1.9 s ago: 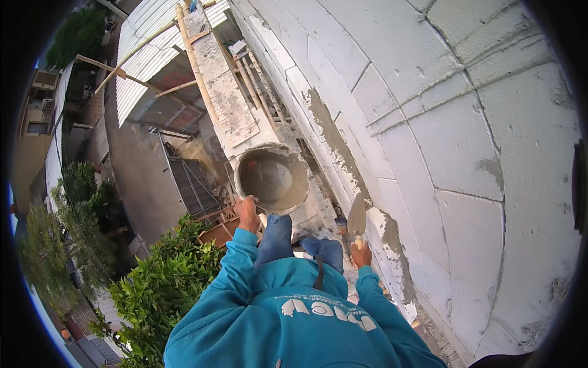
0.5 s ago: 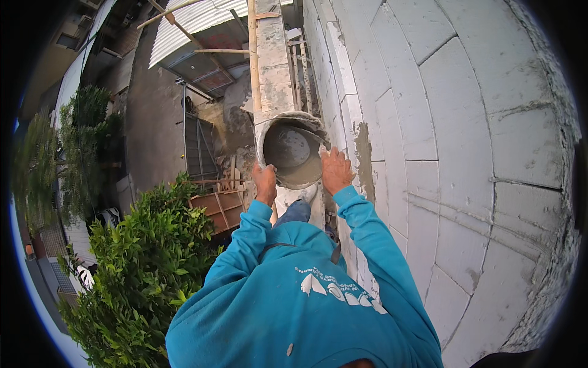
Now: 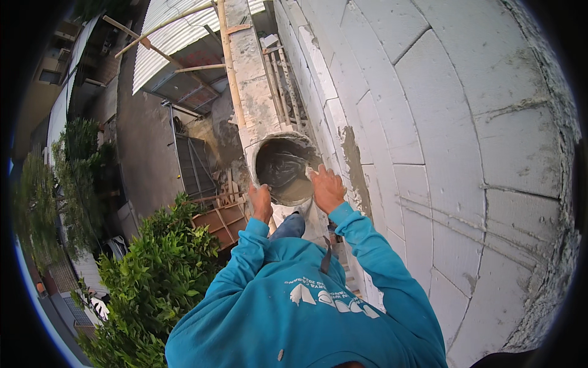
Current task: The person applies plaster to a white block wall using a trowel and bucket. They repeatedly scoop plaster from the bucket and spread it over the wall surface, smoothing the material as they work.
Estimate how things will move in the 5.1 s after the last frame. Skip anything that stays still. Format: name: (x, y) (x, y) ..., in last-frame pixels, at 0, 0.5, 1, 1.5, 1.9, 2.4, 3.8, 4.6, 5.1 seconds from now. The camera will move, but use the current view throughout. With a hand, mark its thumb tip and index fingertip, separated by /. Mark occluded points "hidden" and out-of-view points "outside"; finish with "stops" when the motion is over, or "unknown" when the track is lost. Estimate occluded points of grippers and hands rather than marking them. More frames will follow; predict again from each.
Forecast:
white plaster bucket: (284, 168) (268, 160) (251, 152) (248, 137) (254, 113) (271, 98) (319, 102) (320, 95) (310, 90)
wooden-handled trowel: (297, 164) (282, 180) (263, 153) (255, 147) (271, 106) (317, 116) (318, 198) (317, 193) (327, 163)
left hand: (267, 185)/(264, 177) (250, 179)/(246, 171) (238, 174)/(230, 164) (233, 156)/(227, 150) (236, 128)/(233, 121) (252, 105)/(250, 97) (310, 110)/(308, 105) (312, 97)/(312, 95) (295, 91)/(293, 90)
right hand: (316, 184)/(312, 174) (306, 188)/(301, 180) (281, 167)/(282, 163) (280, 153)/(277, 148) (294, 125)/(296, 115) (319, 148)/(328, 141) (296, 213)/(305, 217) (296, 211)/(306, 213) (306, 183)/(318, 186)

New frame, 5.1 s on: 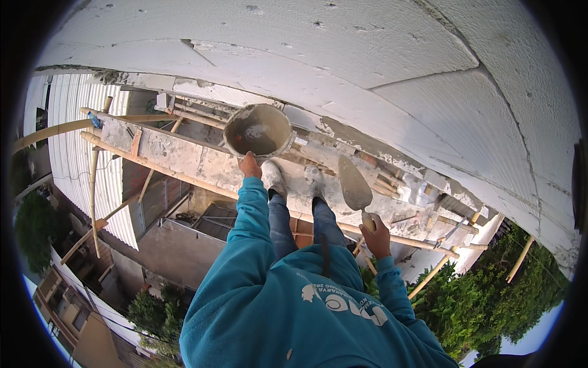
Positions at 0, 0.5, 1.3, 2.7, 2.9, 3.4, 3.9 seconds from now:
white plaster bucket: (258, 132) (258, 162) (278, 157) (267, 154) (278, 148) (285, 148) (267, 150)
wooden-handled trowel: (356, 189) (282, 137) (285, 167) (301, 138) (299, 136) (289, 161) (330, 126)
left hand: (251, 150)/(247, 148) (250, 187)/(237, 175) (261, 180)/(256, 165) (262, 174)/(247, 164) (273, 174)/(260, 153) (272, 169)/(263, 157) (259, 169)/(250, 163)
right hand: (361, 225)/(369, 214) (314, 155)/(308, 143) (314, 181)/(310, 168) (328, 157)/(324, 143) (323, 152)/(317, 140) (315, 173)/(313, 162) (339, 138)/(340, 137)

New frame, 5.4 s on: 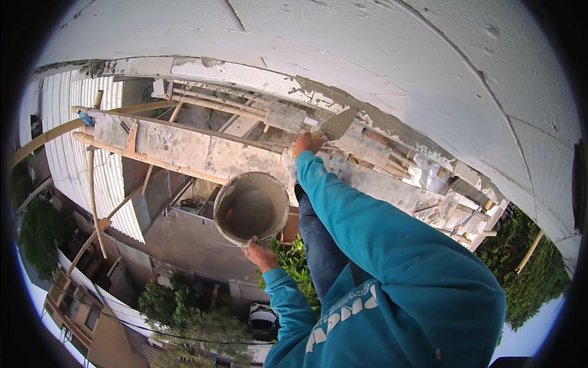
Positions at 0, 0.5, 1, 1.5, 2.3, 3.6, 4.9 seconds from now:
white plaster bucket: (252, 209) (254, 206) (259, 181) (287, 175) (241, 145) (247, 207) (260, 194)
wooden-handled trowel: (334, 127) (279, 99) (312, 154) (303, 156) (268, 124) (315, 111) (350, 128)
left hand: (253, 239)/(243, 234) (257, 237)/(247, 232) (262, 212)/(245, 204) (285, 212)/(256, 194) (241, 174)/(226, 173) (247, 236)/(236, 232) (258, 225)/(245, 218)
right hand: (302, 132)/(315, 133) (258, 122)/(271, 118) (337, 175)/(335, 156) (342, 157)/(335, 148) (304, 137)/(304, 126) (323, 129)/(324, 134) (359, 152)/(363, 151)

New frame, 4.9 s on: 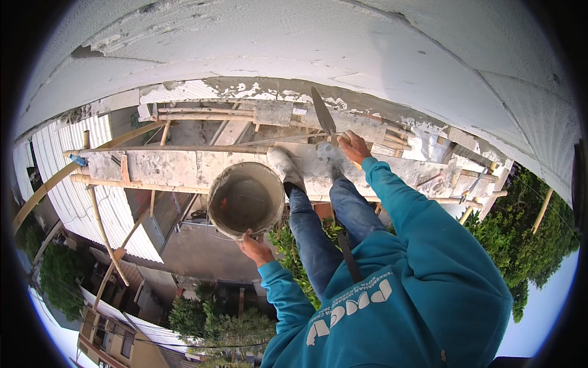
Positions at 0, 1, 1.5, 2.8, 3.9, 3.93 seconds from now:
white plaster bucket: (246, 201) (244, 205) (236, 209) (243, 208) (246, 215) (245, 215)
wooden-handled trowel: (324, 116) (393, 134) (294, 112) (286, 91) (247, 95) (248, 94)
left hand: (249, 232)/(236, 227) (247, 236)/(233, 231) (239, 239)/(227, 234) (247, 237)/(237, 233) (251, 243)/(243, 241) (251, 243)/(243, 241)
right hand: (338, 138)/(343, 137) (375, 150)/(386, 149) (285, 144)/(300, 134) (307, 107)/(312, 95) (260, 112)/(268, 102) (265, 111)/(274, 101)

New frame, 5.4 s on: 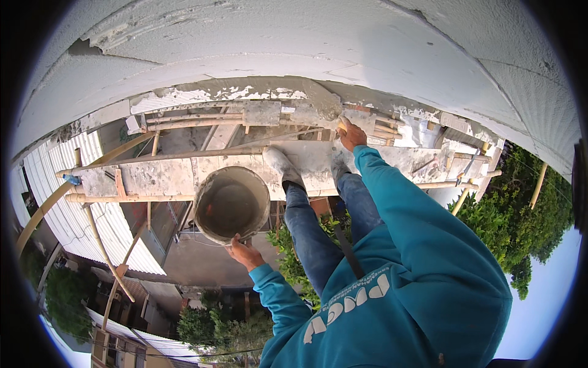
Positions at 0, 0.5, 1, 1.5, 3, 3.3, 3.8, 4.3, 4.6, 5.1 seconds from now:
white plaster bucket: (231, 205) (249, 204) (260, 207) (260, 189) (319, 159) (328, 146) (312, 144) (325, 151) (316, 161) (282, 189)
wooden-handled trowel: (325, 103) (278, 115) (328, 109) (359, 121) (398, 122) (409, 157) (414, 157) (369, 132) (339, 120) (310, 130)
left hand: (238, 237)/(224, 233) (257, 236)/(240, 232) (267, 239)/(249, 233) (264, 227)/(247, 219) (307, 211)/(301, 198) (304, 193)/(306, 181) (272, 195)/(282, 175) (303, 198)/(277, 171) (308, 204)/(264, 180) (287, 216)/(233, 207)
right hand: (338, 130)/(342, 117) (295, 139)/(300, 127) (341, 136)/(347, 127) (370, 146)/(376, 137) (391, 146)/(396, 140) (403, 183)/(406, 177) (410, 199)/(418, 182) (408, 179)/(410, 154) (381, 155)/(375, 134) (368, 154)/(359, 136)

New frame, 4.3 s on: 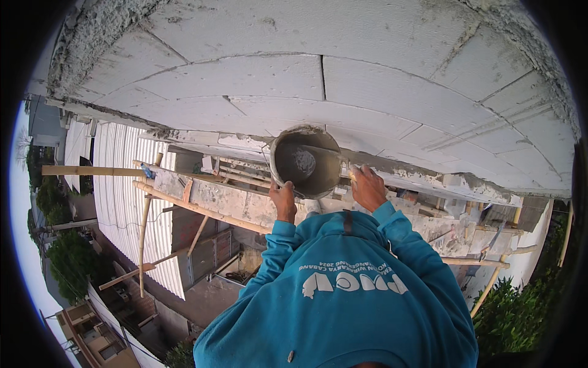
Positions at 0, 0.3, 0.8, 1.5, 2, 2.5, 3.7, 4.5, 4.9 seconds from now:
white plaster bucket: (305, 163) (300, 166) (280, 171) (244, 184) (242, 193) (246, 204) (266, 201) (265, 202) (258, 203)
wooden-handled trowel: (323, 153) (315, 150) (301, 154) (266, 174) (263, 180) (270, 187) (290, 185) (289, 185) (281, 173)
left hand: (291, 183)/(282, 169) (293, 188)/(276, 172) (280, 189)/(258, 174) (248, 200)/(227, 189) (248, 207)/(227, 199) (252, 214)/(232, 211) (269, 214)/(245, 210) (267, 220)/(245, 217) (262, 220)/(239, 209)
right hand: (354, 184)/(354, 168) (339, 172)/(336, 160) (329, 168)/(325, 159) (290, 184)/(290, 173) (290, 190)/(286, 177) (297, 194)/(294, 183) (322, 198)/(316, 183) (322, 196)/(318, 182) (310, 174)/(305, 168)

